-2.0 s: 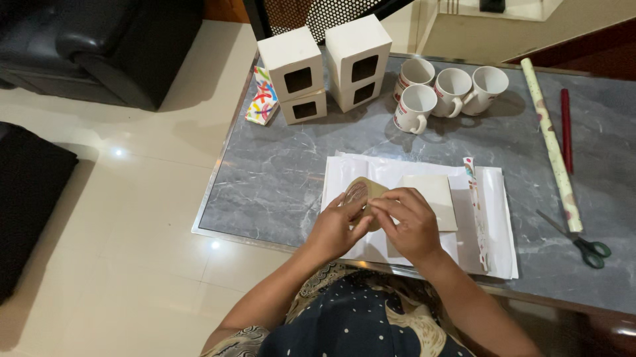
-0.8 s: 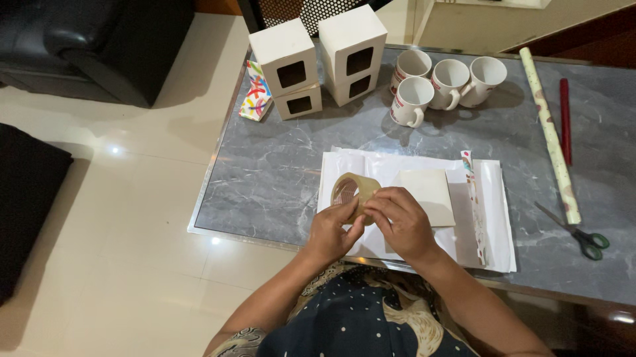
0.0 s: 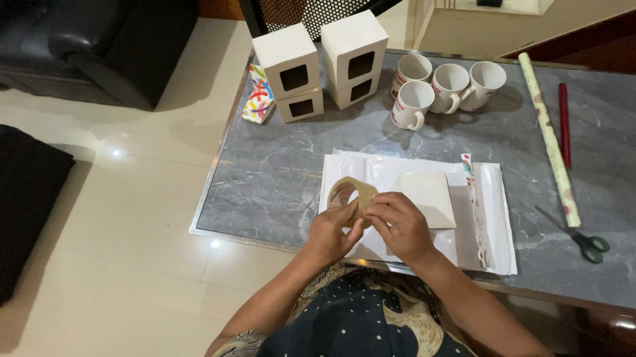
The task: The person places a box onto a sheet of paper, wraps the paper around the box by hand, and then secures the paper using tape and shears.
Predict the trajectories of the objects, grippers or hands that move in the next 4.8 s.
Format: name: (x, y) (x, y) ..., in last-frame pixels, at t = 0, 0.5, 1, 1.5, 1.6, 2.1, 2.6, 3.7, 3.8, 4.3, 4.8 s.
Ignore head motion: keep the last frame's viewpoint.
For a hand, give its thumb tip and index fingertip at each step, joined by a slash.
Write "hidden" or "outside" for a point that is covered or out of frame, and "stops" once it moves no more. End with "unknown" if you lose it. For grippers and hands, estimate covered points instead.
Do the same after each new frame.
roll of clear packing tape: (353, 200) (353, 202) (358, 208) (370, 218) (370, 217) (371, 215) (374, 208) stops
left hand: (363, 223)/(358, 198) (365, 224)/(363, 196) (363, 222)/(360, 197) (355, 209)/(358, 213) (355, 212)/(359, 215) (351, 215)/(361, 209) (359, 211)/(366, 201) (360, 212)/(367, 209) (360, 211)/(367, 208) (363, 212)/(367, 206) (362, 210)/(368, 183)
right hand: (366, 217)/(368, 209) (370, 212)/(371, 204) (371, 212)/(375, 207) (362, 242)/(365, 202) (366, 241)/(368, 203) (358, 237)/(369, 203) (359, 231)/(374, 205) (357, 230)/(379, 203) (358, 228)/(378, 204) (358, 230)/(377, 203) (362, 223)/(391, 201)

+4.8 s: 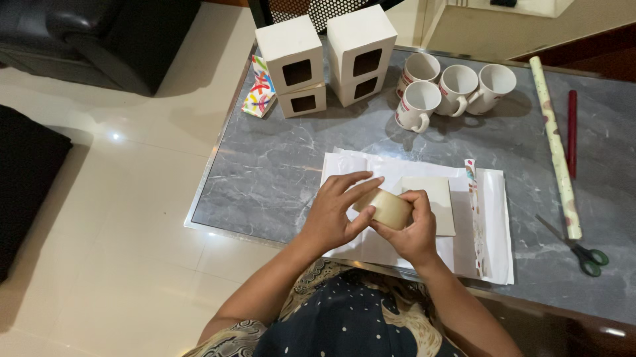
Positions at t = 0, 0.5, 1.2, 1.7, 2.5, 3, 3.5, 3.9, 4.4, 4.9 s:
roll of clear packing tape: (384, 208) (387, 215) (384, 215) (382, 216) (379, 218) (382, 205) (390, 205) (391, 203) (390, 200) (383, 188)
left hand: (372, 209)/(380, 182) (369, 239)/(371, 204) (375, 230)/(374, 205) (373, 228)/(370, 206) (368, 230)/(369, 208) (371, 216)/(367, 193) (366, 212)/(368, 205) (367, 217)/(368, 208) (361, 194)/(359, 188) (365, 199)/(384, 185)
right hand: (369, 222)/(400, 201) (375, 234)/(385, 199) (373, 234)/(387, 200) (370, 233)/(385, 201) (367, 235)/(384, 204) (372, 224)/(392, 196) (378, 220)/(401, 193) (381, 219)/(401, 192) (379, 217)/(402, 191) (369, 214)/(383, 198)

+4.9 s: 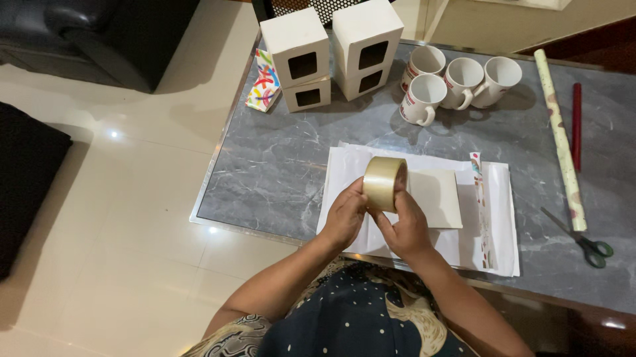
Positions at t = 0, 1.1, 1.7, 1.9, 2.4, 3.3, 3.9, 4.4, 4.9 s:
roll of clear packing tape: (385, 183) (373, 196) (384, 201) (387, 200) (390, 199) (389, 196) (390, 197) (390, 195) (391, 191)
left hand: (366, 194)/(385, 180) (350, 218)/(364, 191) (369, 220)/(385, 202) (366, 223)/(385, 206) (377, 215)/(390, 194) (373, 208)/(389, 193) (371, 206)/(387, 192) (370, 209)/(387, 193) (374, 203)/(389, 187)
right hand: (370, 209)/(384, 193) (388, 202)/(394, 167) (403, 189)/(396, 173) (405, 190)/(398, 173) (404, 186)/(400, 167) (403, 183)/(400, 165) (404, 182)/(402, 165) (408, 180)/(404, 163) (406, 178)/(405, 161)

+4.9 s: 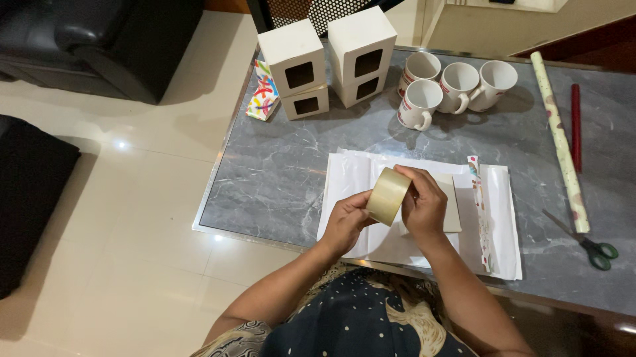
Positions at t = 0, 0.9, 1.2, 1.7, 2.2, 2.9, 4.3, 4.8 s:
roll of clear packing tape: (388, 196) (363, 188) (366, 197) (362, 191) (367, 199) (363, 237) (397, 212) (373, 210)
green-handled scissors: (585, 243) (585, 243) (585, 243) (585, 243) (585, 243) (585, 243) (585, 243) (562, 243)
left hand: (372, 209)/(386, 192) (370, 206)/(365, 183) (361, 195)/(364, 181) (367, 196)/(355, 171) (374, 201)/(373, 173) (369, 252)/(379, 214) (413, 194)/(414, 201) (378, 183)/(383, 192)
right hand: (402, 183)/(400, 167) (374, 195)/(375, 188) (385, 183)/(377, 176) (375, 188)/(377, 185) (378, 184)/(378, 185) (376, 229)/(379, 225) (497, 211)/(501, 193) (567, 256)/(576, 243)

